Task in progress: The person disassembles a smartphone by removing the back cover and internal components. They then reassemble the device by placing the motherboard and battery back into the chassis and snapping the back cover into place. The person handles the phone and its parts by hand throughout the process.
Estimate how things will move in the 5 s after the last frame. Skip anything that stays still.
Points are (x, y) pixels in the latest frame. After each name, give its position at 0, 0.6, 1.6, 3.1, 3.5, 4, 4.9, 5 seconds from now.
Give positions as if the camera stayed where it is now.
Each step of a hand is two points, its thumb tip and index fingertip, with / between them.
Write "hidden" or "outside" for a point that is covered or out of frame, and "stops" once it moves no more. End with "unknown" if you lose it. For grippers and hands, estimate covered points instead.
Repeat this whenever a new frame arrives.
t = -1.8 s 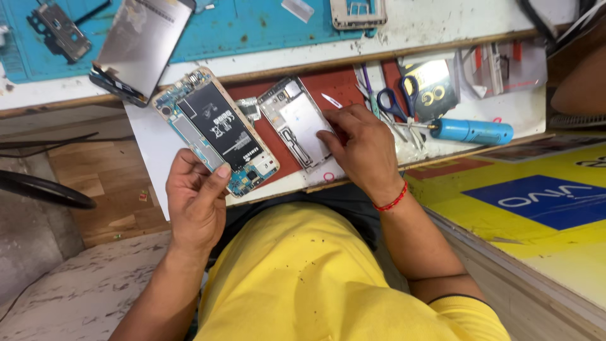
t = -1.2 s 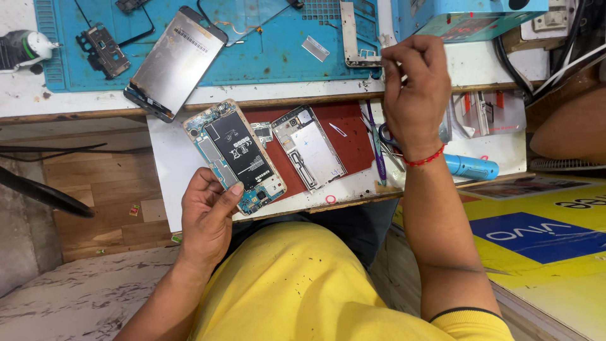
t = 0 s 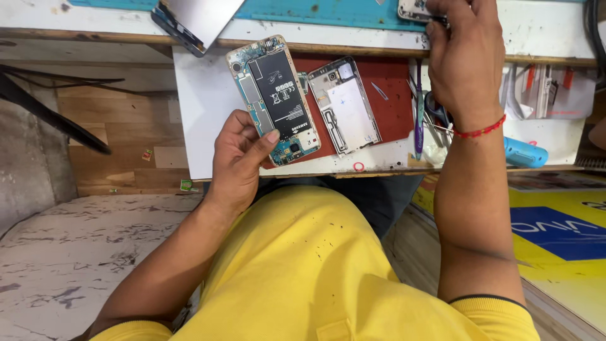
opened Samsung phone chassis with battery: (274, 100) (324, 116) (308, 126) (412, 100) (388, 100) (478, 55) (400, 107) (367, 111)
white L-shaped phone inner frame: (417, 9) hidden hidden hidden hidden outside stops
left hand: (274, 130)/(266, 121) (318, 143)/(314, 133) (304, 128)/(332, 110) (323, 134)/(311, 110) (325, 131)/(316, 114) (320, 122)/(312, 104) (329, 132)/(317, 64) (333, 133)/(324, 56)
right hand: (438, 26)/(439, 5) (340, 134)/(337, 114) (303, 172)/(323, 128) (409, 118)/(414, 102) (390, 117)/(398, 96) (496, 91)/(504, 64) (411, 120)/(427, 99) (379, 120)/(388, 99)

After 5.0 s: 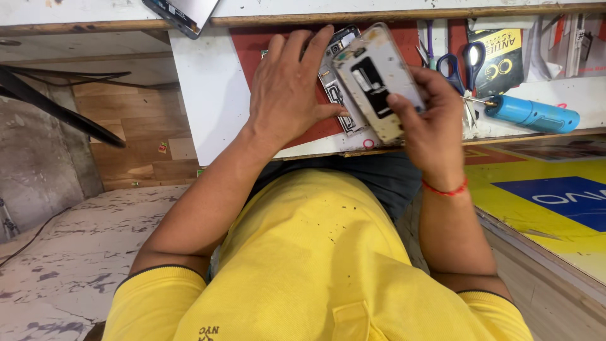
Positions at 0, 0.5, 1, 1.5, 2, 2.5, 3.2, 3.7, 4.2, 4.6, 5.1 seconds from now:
opened Samsung phone chassis with battery: (379, 85) (381, 81) (369, 67) (356, 84) (338, 92) (313, 102) (314, 108) (293, 122) (270, 126) (271, 124) (262, 110)
left hand: (342, 112)/(328, 27) (348, 114)/(333, 27) (362, 90)/(368, 57) (350, 89)/(359, 46) (346, 90)/(362, 55) (322, 99)/(337, 68) (323, 107)/(341, 78) (298, 116)/(317, 80) (272, 119)/(288, 80) (274, 119)/(290, 81) (265, 110)/(280, 71)
right hand: (392, 95)/(401, 70) (391, 93)/(408, 72) (379, 106)/(398, 79) (344, 146)/(376, 94) outside unknown

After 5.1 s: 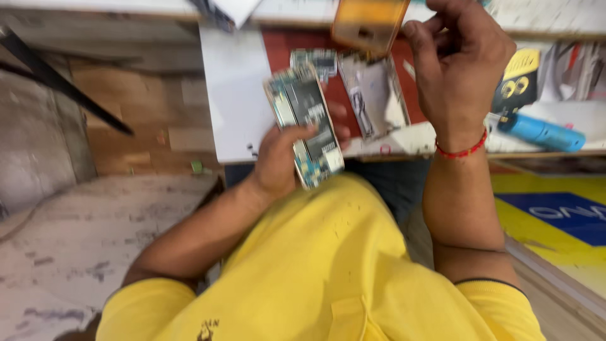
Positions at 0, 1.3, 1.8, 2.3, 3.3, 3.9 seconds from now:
opened Samsung phone chassis with battery: (305, 127) (327, 132) (324, 121) (326, 118) (358, 112) (365, 112)
left hand: (309, 128)/(324, 91) (345, 140)/(350, 126) (350, 134)/(330, 91) (347, 127)/(317, 79) (347, 124)/(352, 109) (328, 108)/(341, 89)
right hand: (412, 34)/(427, 22) (409, 87)/(408, 82) unknown

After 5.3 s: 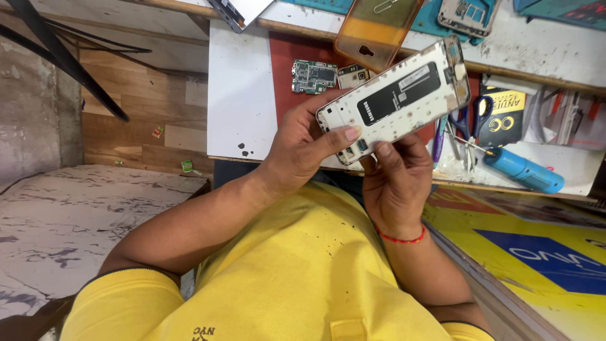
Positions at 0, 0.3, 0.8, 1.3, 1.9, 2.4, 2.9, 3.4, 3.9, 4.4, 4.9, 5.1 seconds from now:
opened Samsung phone chassis with battery: (394, 100) (393, 101) (405, 158) (363, 152) (367, 146) (357, 150) (341, 138) (331, 142) (330, 140) (346, 161) (356, 162) (352, 141)
gold phone back cover with silver lining: (354, 77) (354, 77) (354, 77) (354, 77) (354, 77) (354, 77) (354, 77) (384, 114) (392, 136) (399, 153) (410, 157) (410, 149)
left hand: (353, 130)/(365, 97) (354, 117)/(367, 93) (338, 143)/(366, 134) (340, 113)/(352, 97) (344, 139)/(343, 121) (351, 140)/(342, 111) (339, 132)/(346, 126) (330, 137)/(335, 128) (329, 134)/(334, 125) (348, 154)/(355, 148) (357, 157)/(363, 148) (352, 137)/(356, 125)
right hand: (386, 145)/(388, 135) (419, 142)/(408, 124) (419, 154)/(423, 142) (379, 171)/(384, 168) (374, 169)/(384, 149) (377, 167)/(378, 155) (391, 156)/(388, 144) (414, 117)/(418, 118) (422, 130)/(423, 130) (421, 145)/(422, 148) (431, 150)/(432, 151) (422, 161)/(426, 153)

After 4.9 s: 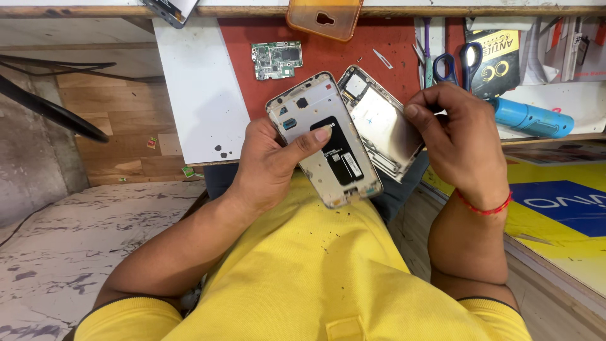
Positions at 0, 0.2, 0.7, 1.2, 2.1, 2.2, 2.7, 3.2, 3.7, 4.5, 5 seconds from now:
opened Samsung phone chassis with battery: (324, 140) (324, 116) (355, 98) (366, 95) (366, 95) (361, 97) (374, 118) (344, 130) (347, 115) (351, 92) (358, 77)
gold phone back cover with silver lining: (381, 123) (372, 115) (376, 111) (374, 114) (395, 112) (391, 109) (390, 114) (397, 104) (411, 102) (406, 96) (406, 100)
left hand: (323, 135)/(331, 123) (315, 114)/(319, 99) (325, 100)/(332, 88) (323, 98)/(332, 84) (329, 98)/(335, 86) (329, 97)/(333, 87) (340, 117)/(344, 108) (323, 123)/(326, 115) (330, 105)/(317, 66) (321, 88)/(306, 37) (336, 88)/(321, 41)
right hand: (413, 108)/(414, 109) (401, 124)/(403, 113) (400, 147)/(401, 144) (394, 151)/(402, 148) (425, 116)/(425, 116) (424, 118)/(421, 115) (406, 112)/(411, 108) (426, 98)/(430, 96) (440, 99)/(440, 98) (431, 98)/(432, 96) (433, 102)/(432, 101)

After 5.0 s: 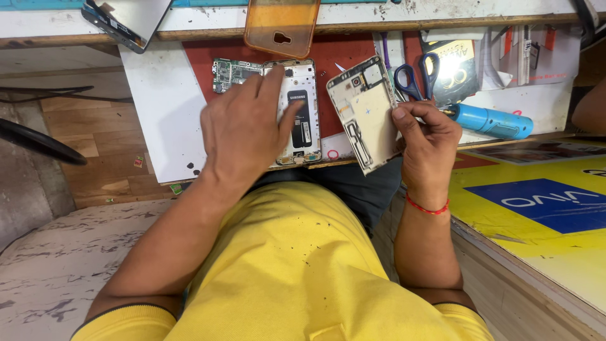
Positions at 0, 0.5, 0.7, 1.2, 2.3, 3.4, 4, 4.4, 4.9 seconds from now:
opened Samsung phone chassis with battery: (294, 114) (294, 114) (294, 114) (294, 114) (294, 114) (294, 114) (280, 129) (284, 128) (293, 126)
gold phone back cover with silver lining: (366, 114) (338, 143) (337, 147) (338, 150) (287, 141) (353, 117) (356, 117) (377, 108) (377, 108)
left hand: (300, 105)/(280, 62) (323, 129)/(322, 95) (324, 133)/(326, 99) (329, 140)/(334, 135) (282, 115)/(276, 97) (285, 141)/(255, 111) (297, 142)/(264, 115) (301, 146)/(266, 112) (303, 145)/(272, 111)
right hand: (397, 112)/(396, 111) (365, 134)/(371, 115) (368, 132)/(375, 125) (377, 133)/(374, 119) (363, 107)/(363, 92) (359, 129)/(365, 109) (363, 131)/(367, 109) (383, 122)/(390, 101) (383, 121)/(391, 101)

